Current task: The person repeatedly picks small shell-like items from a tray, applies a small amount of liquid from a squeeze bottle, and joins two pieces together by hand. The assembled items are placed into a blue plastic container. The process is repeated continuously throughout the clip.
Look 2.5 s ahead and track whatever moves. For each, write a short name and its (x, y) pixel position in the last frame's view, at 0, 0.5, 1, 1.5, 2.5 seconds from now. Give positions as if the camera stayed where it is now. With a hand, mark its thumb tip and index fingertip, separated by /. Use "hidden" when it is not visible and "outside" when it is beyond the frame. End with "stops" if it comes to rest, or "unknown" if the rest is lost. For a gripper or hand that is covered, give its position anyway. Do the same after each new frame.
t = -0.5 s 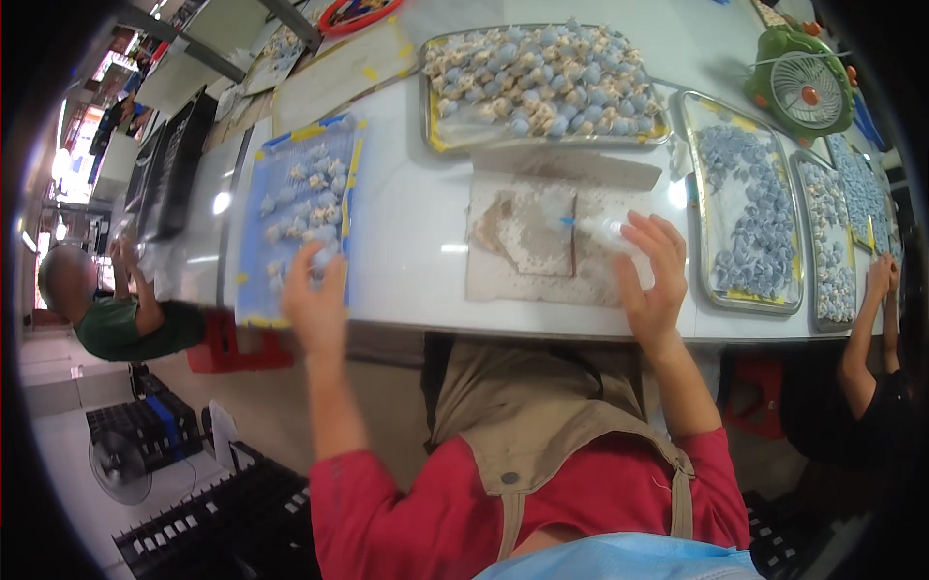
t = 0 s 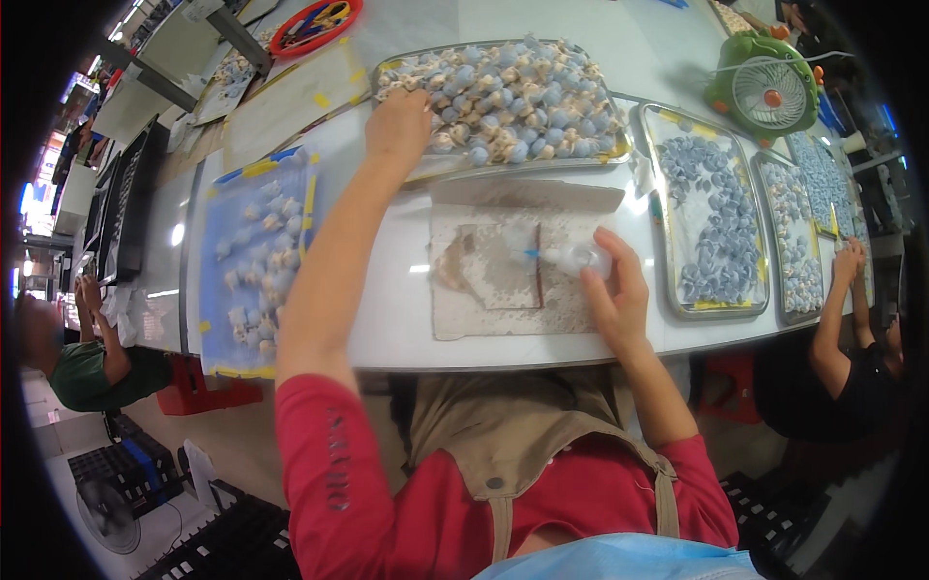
white squeeze bottle with blue nozzle: (578, 257) (580, 274) (624, 352) (624, 385) (621, 376)
small blue and cream shell-like item: hidden (400, 109) (534, 366) stops
left hand: (425, 114)/(420, 97) (420, 119)/(408, 98) (542, 381)/(536, 339) (542, 393)/(535, 356) (541, 387)/(532, 357)
right hand: (590, 271)/(601, 238) (577, 291)/(589, 263) (622, 362)/(633, 333) (611, 393)/(633, 367) (600, 383)/(626, 362)

